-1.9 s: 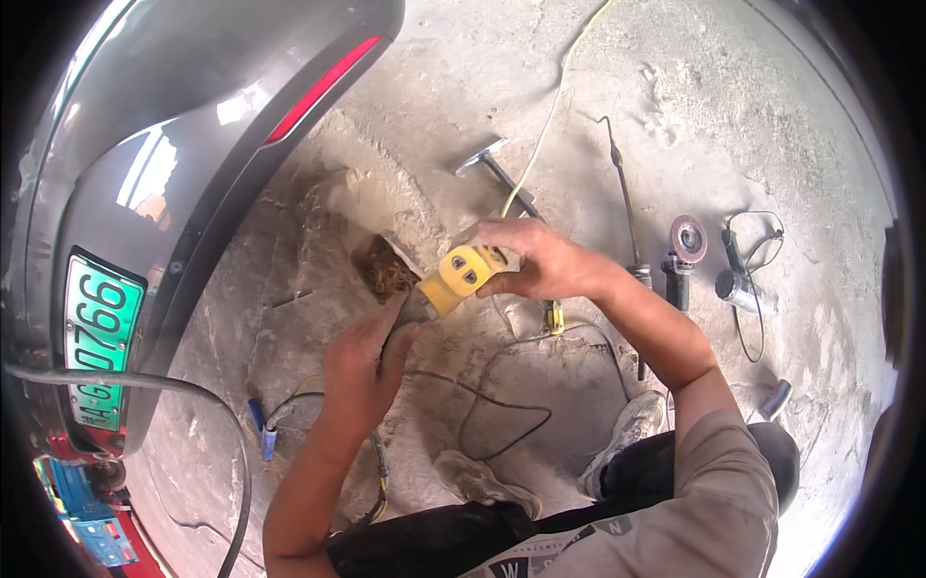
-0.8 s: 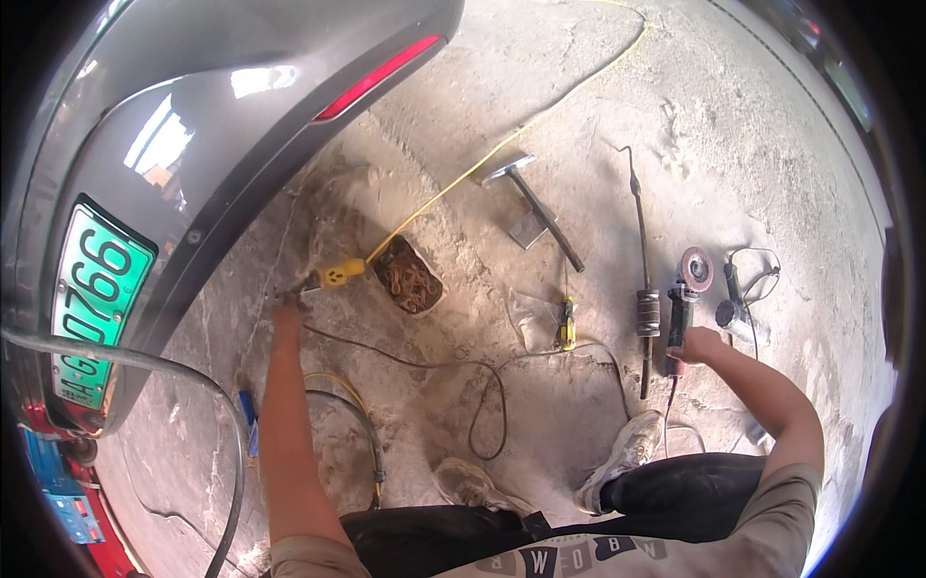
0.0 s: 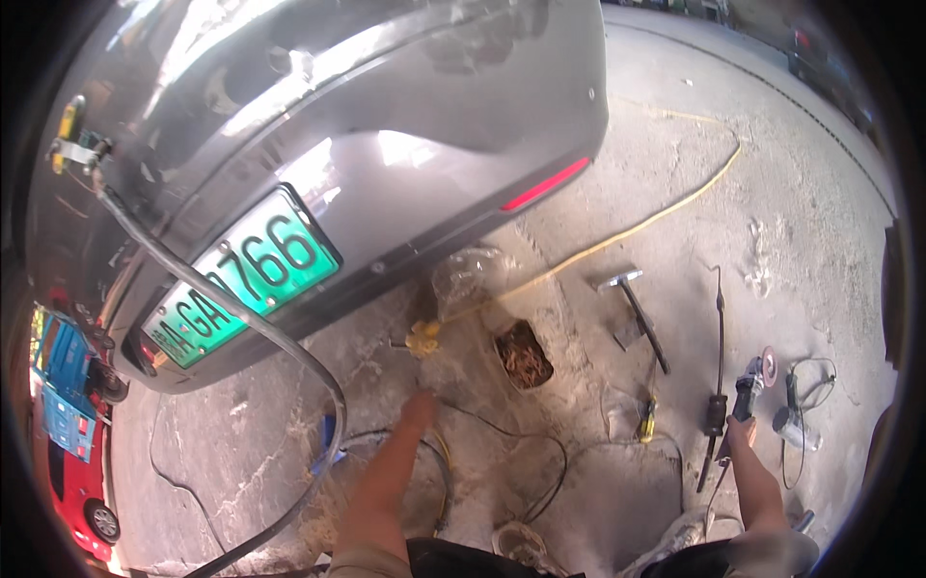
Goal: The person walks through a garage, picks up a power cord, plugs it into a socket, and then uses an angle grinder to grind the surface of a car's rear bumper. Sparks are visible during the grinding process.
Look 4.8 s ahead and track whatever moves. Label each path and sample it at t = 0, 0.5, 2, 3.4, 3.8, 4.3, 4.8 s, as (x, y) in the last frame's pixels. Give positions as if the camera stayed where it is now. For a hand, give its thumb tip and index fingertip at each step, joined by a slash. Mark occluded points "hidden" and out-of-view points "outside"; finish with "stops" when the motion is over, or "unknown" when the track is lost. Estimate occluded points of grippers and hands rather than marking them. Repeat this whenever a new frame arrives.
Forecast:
angle grinder: (747, 394) (716, 277) hidden hidden hidden hidden hidden
left hand: (434, 402)/(430, 396) (600, 383)/(594, 346) unknown
right hand: (728, 417)/(745, 417) (700, 302)/(667, 298) unknown

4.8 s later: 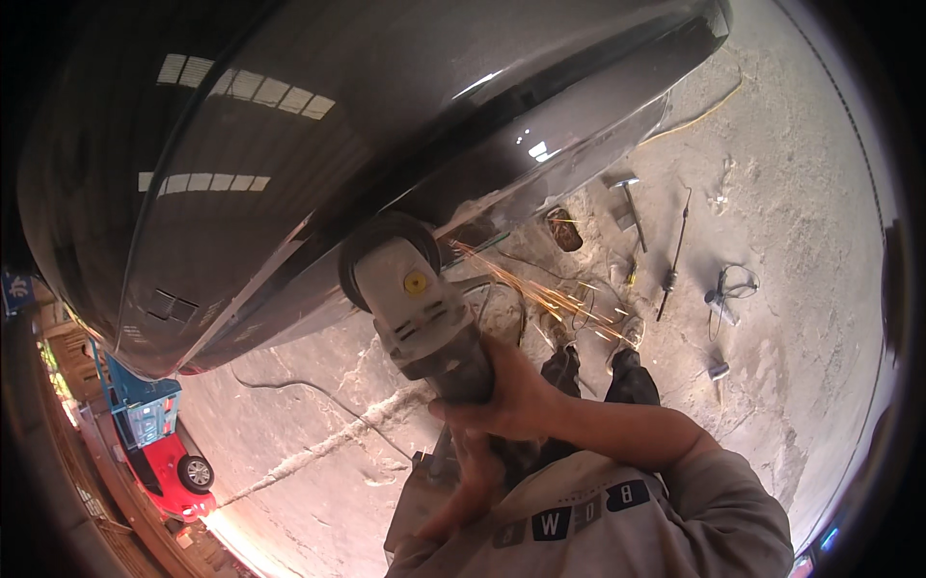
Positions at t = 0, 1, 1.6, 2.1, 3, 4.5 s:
angle grinder: (430, 328) (441, 326) (454, 326) (451, 332) (469, 314) (492, 292)
left hand: (462, 411)/(466, 386) (455, 404)/(458, 388) (459, 391)/(464, 370) (471, 393)/(465, 363) (487, 375)/(474, 343) (522, 338)/(494, 313)
right hand: (440, 409)/(444, 348) (444, 409)/(451, 349) (453, 405)/(453, 351) (450, 399)/(445, 356) (468, 376)/(467, 327) (497, 348)/(488, 307)

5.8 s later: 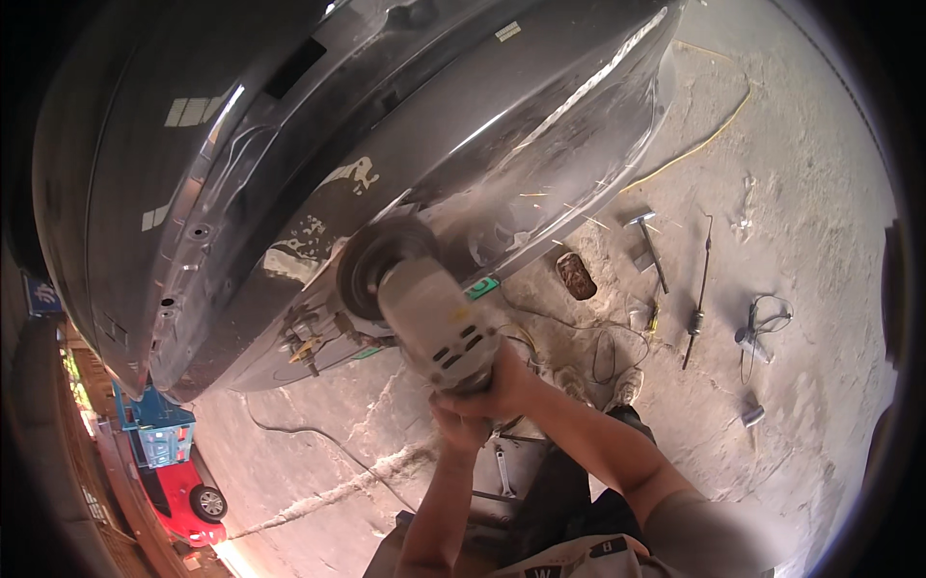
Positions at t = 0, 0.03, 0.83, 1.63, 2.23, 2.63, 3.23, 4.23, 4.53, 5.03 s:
angle grinder: (444, 332) (436, 338) (472, 312) (469, 311) (471, 302) (481, 291) (483, 289) (467, 305) (473, 295) (478, 281)
left hand: (472, 404)/(477, 375) (469, 403)/(477, 374) (483, 383)/(478, 358) (491, 377)/(473, 348) (494, 369)/(477, 340) (501, 362)/(485, 338) (503, 358)/(486, 341) (492, 369)/(478, 351) (489, 367)/(473, 349) (479, 371)/(456, 354)
right hand: (443, 407)/(442, 358) (443, 407)/(441, 357) (460, 394)/(456, 345) (469, 383)/(467, 336) (472, 377)/(469, 324) (478, 370)/(471, 319) (482, 364)/(473, 321) (475, 373)/(466, 332) (476, 368)/(471, 324) (476, 355)/(472, 317)

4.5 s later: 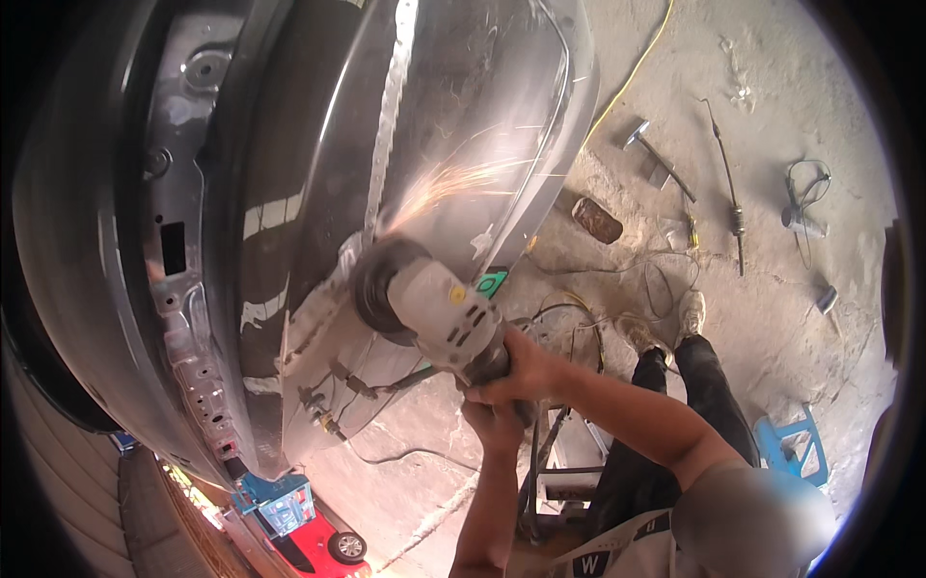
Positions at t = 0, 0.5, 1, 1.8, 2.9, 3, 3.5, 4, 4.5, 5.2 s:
angle grinder: (453, 318) (441, 312) (453, 312) (428, 303) (432, 278) (416, 276) (437, 261) (419, 244) (439, 236) (425, 236)
left hand: (489, 386)/(483, 362) (473, 398)/(462, 377) (450, 412)/(442, 399) (414, 408)/(406, 384) (407, 395)/(405, 371) (407, 395)/(407, 363) (410, 389)/(407, 358) (409, 375)/(404, 344) (418, 372)/(416, 340) (414, 359)/(411, 324)
right hand: (469, 396)/(462, 346) (445, 398)/(444, 352) (417, 388)/(420, 360) (391, 378)/(396, 343) (388, 357)/(396, 318) (385, 358)/(394, 317) (393, 343)/(402, 303) (388, 337)/(397, 292) (395, 322)/(407, 279) (391, 321)/(411, 264)

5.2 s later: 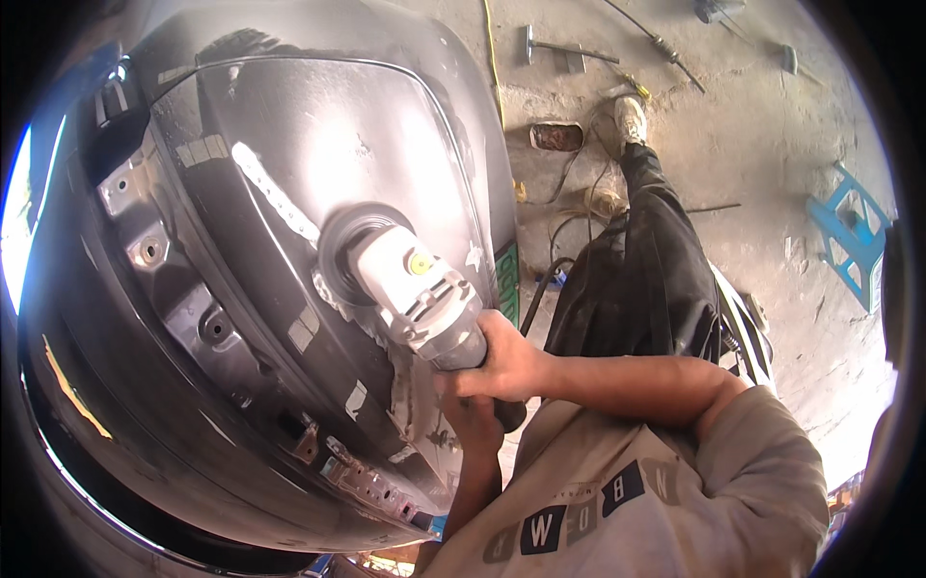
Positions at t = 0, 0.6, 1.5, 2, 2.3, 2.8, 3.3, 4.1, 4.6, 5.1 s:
angle grinder: (428, 305) (414, 290) (392, 264) (387, 254) (386, 242) (384, 223) (367, 226) (367, 195) (369, 208) (395, 269)
left hand: (476, 383)/(465, 353) (467, 378)/(468, 345) (450, 357)/(455, 326) (448, 349)/(450, 318) (445, 347)/(450, 313) (436, 336)/(434, 303) (425, 332)/(417, 297) (412, 317)/(411, 282) (436, 322)/(447, 298) (456, 360)/(461, 325)
right hand: (443, 380)/(432, 334) (435, 367)/(428, 326) (416, 350)/(409, 303) (407, 341)/(400, 292) (405, 335)/(397, 285) (398, 322)/(392, 274) (385, 314)/(381, 265) (373, 292)/(372, 245) (387, 304)/(386, 262) (419, 350)/(416, 304)

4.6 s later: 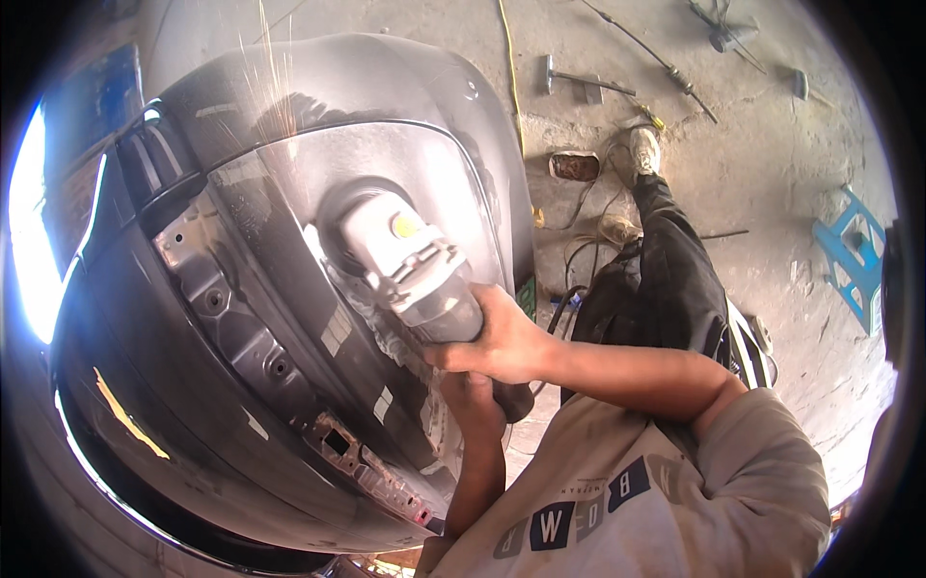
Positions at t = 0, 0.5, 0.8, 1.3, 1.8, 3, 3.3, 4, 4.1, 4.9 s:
angle grinder: (415, 270) (435, 318) (436, 321) (439, 327) (438, 317) (458, 339) (465, 351) (464, 358) (470, 354) (475, 334)
left hand: (471, 367)/(477, 341) (485, 394)/(486, 361) (479, 382)/(471, 355) (483, 382)/(474, 354) (482, 396)/(484, 357) (499, 407)/(501, 379) (494, 410)/(494, 382) (503, 424)/(507, 393) (503, 421)/(511, 395) (504, 407)/(507, 383)
right hand: (436, 359)/(431, 318) (458, 390)/(453, 349) (458, 393)/(453, 345) (457, 393)/(454, 342) (452, 391)/(447, 345) (476, 405)/(469, 364) (481, 413)/(475, 373) (481, 420)/(475, 380) (482, 418)/(476, 379) (480, 396)/(479, 365)

